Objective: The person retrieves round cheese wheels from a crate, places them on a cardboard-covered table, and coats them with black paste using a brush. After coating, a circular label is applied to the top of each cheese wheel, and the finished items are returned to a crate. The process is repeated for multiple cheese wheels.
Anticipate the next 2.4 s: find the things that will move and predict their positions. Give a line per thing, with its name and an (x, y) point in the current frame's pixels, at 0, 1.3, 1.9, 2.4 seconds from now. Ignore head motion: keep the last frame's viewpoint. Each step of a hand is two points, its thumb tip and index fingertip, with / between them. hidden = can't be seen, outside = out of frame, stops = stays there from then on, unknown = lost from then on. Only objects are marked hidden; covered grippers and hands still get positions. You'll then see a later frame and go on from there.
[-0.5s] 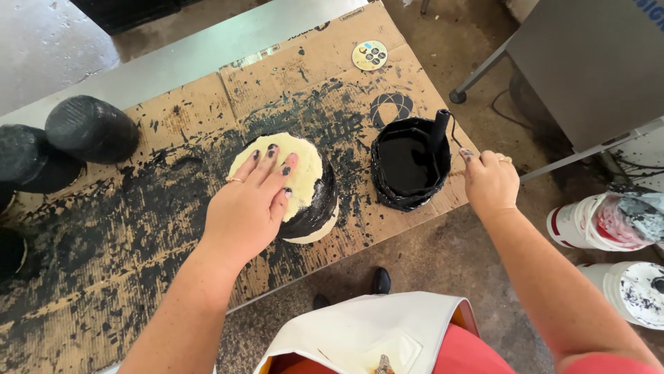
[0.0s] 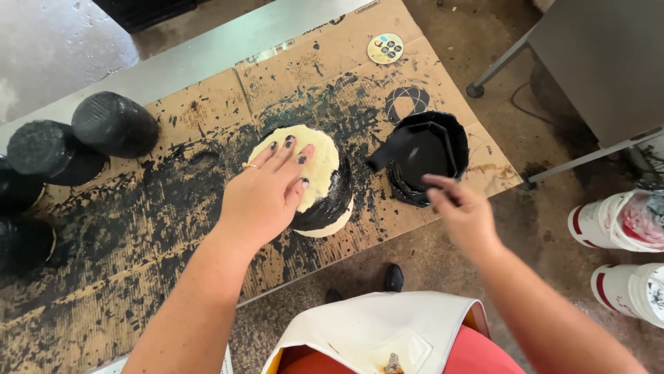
small black paint roller: (386, 155) (344, 180) (352, 198) (347, 207)
left hand: (302, 181)/(309, 155) (294, 178)/(303, 150) (291, 176)/(301, 147) (290, 170)/(301, 140)
right hand: (432, 195)/(428, 178) (374, 235)/(375, 222) (373, 243)/(374, 231) (368, 251)/(369, 247)

